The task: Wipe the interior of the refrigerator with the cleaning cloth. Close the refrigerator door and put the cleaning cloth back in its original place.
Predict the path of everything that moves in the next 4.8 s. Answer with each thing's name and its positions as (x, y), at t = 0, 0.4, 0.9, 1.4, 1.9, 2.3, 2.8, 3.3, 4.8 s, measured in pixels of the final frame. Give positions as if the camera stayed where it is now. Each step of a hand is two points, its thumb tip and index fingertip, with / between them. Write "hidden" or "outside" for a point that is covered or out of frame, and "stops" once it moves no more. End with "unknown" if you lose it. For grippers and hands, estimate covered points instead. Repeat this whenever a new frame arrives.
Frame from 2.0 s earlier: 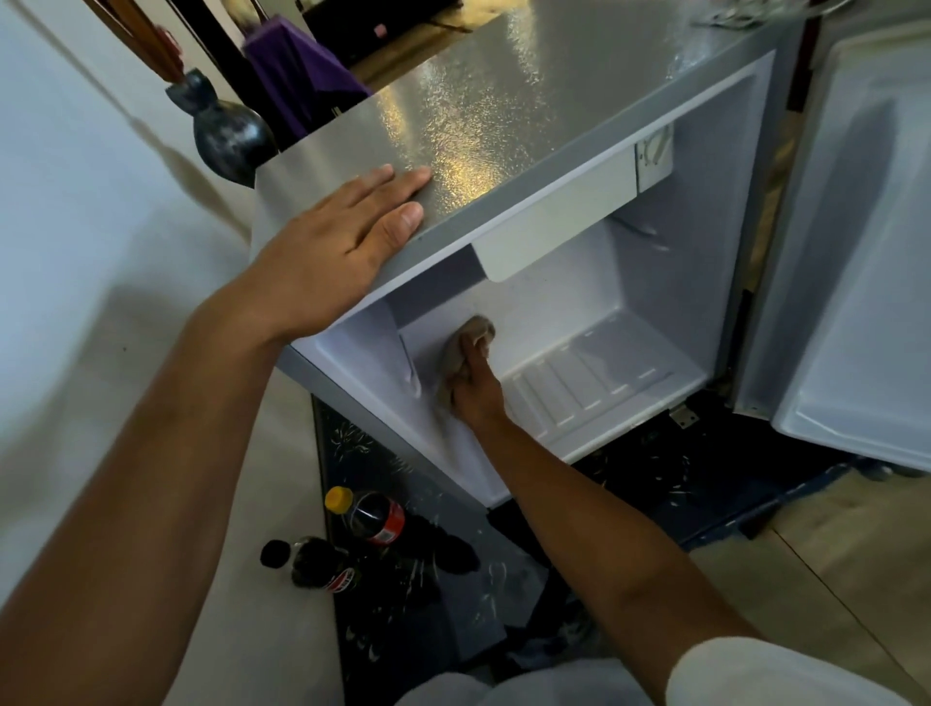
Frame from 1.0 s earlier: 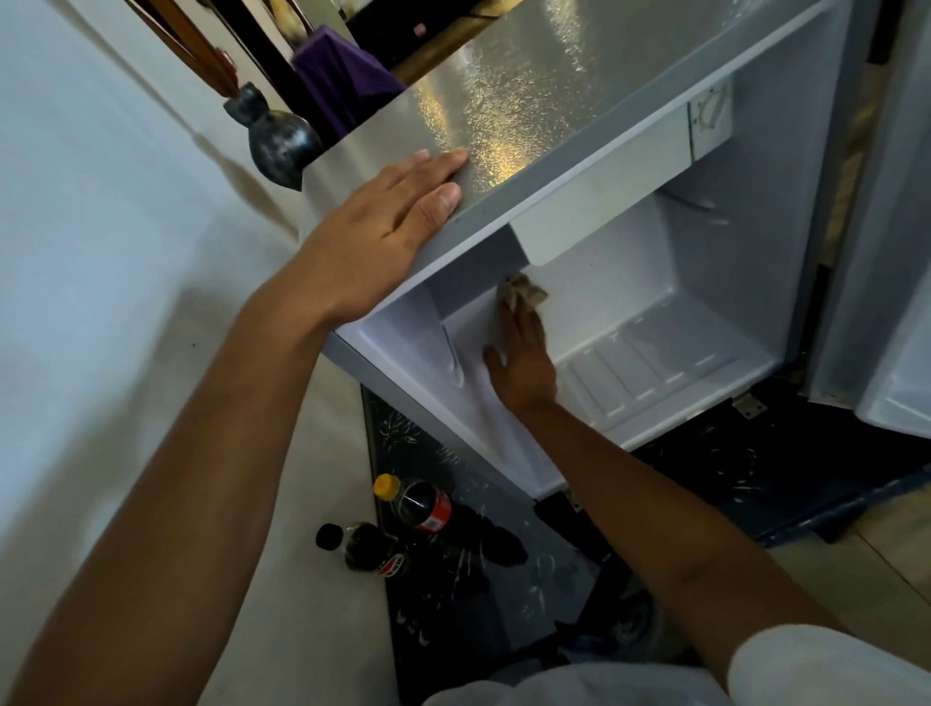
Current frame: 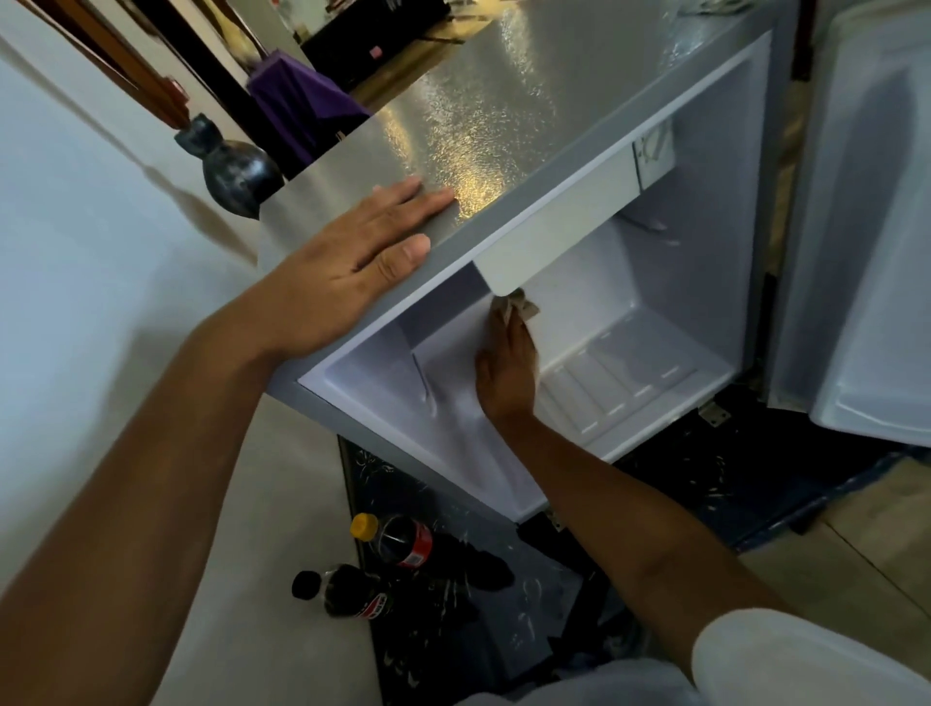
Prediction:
beige cleaning cloth: (512, 313) (605, 276) (600, 300) (485, 349) (504, 379) (548, 356) (541, 291) (484, 376) outside
left hand: (422, 240)/(447, 188) (425, 247)/(447, 189) (425, 243)/(448, 185) (424, 244)/(445, 184) (427, 241)/(447, 183) (425, 242)/(445, 184) (426, 240)/(443, 185) (427, 244)/(447, 188) outside
right hand: (486, 354)/(508, 310) (572, 299)/(612, 266) (551, 297)/(565, 255) (486, 401)/(479, 350) (513, 401)/(509, 365) (535, 360)/(556, 333) (513, 324)/(542, 282) (485, 399)/(482, 353) outside

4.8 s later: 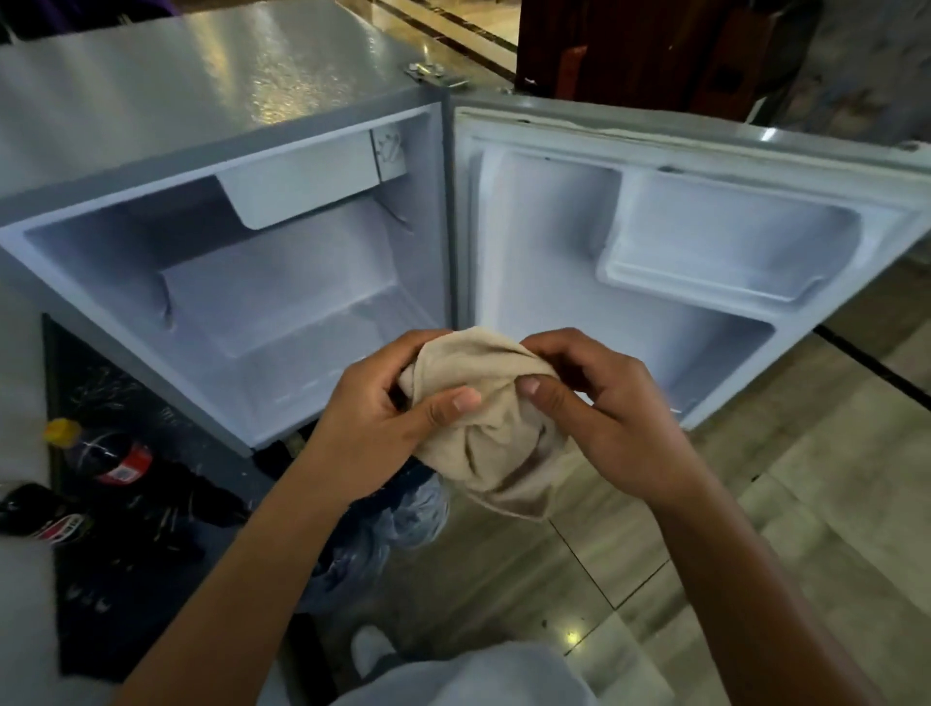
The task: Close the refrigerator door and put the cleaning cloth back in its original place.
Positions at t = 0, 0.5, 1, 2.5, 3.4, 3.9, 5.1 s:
beige cleaning cloth: (483, 419) (609, 467) (653, 508) (635, 543) (162, 591) outside outside
gray refrigerator door: (662, 255) (662, 255) (662, 255) (608, 323) (392, 362) (333, 331) (283, 309)
left hand: (482, 389)/(474, 335) (596, 421)/(617, 409) (644, 442)/(691, 437) (599, 444)/(603, 395) (40, 552)/(94, 491) outside outside
right hand: (523, 376)/(513, 356) (647, 452)/(650, 421) (800, 430)/(770, 352) (794, 449)/(818, 351) (342, 561)/(339, 441) (126, 474)/(130, 390) outside

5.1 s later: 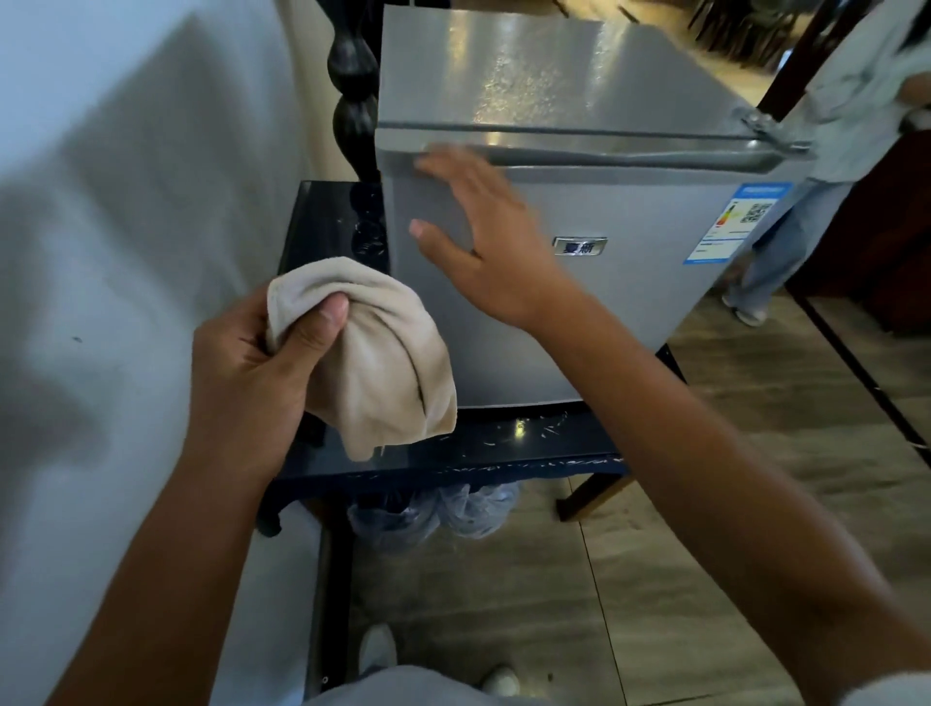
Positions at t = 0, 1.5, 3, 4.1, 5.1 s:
beige cleaning cloth: (371, 357) (763, 667) (845, 426) (678, 382) (679, 372)
left hand: (332, 293)/(338, 276) (809, 663)/(766, 619) (841, 423)/(800, 421) (658, 374)/(644, 361) (681, 395)/(669, 381)
right hand: (420, 221)/(426, 170) (811, 686)/(806, 669) (861, 431)/(866, 420) (683, 369)/(675, 354) (703, 370)/(691, 364)

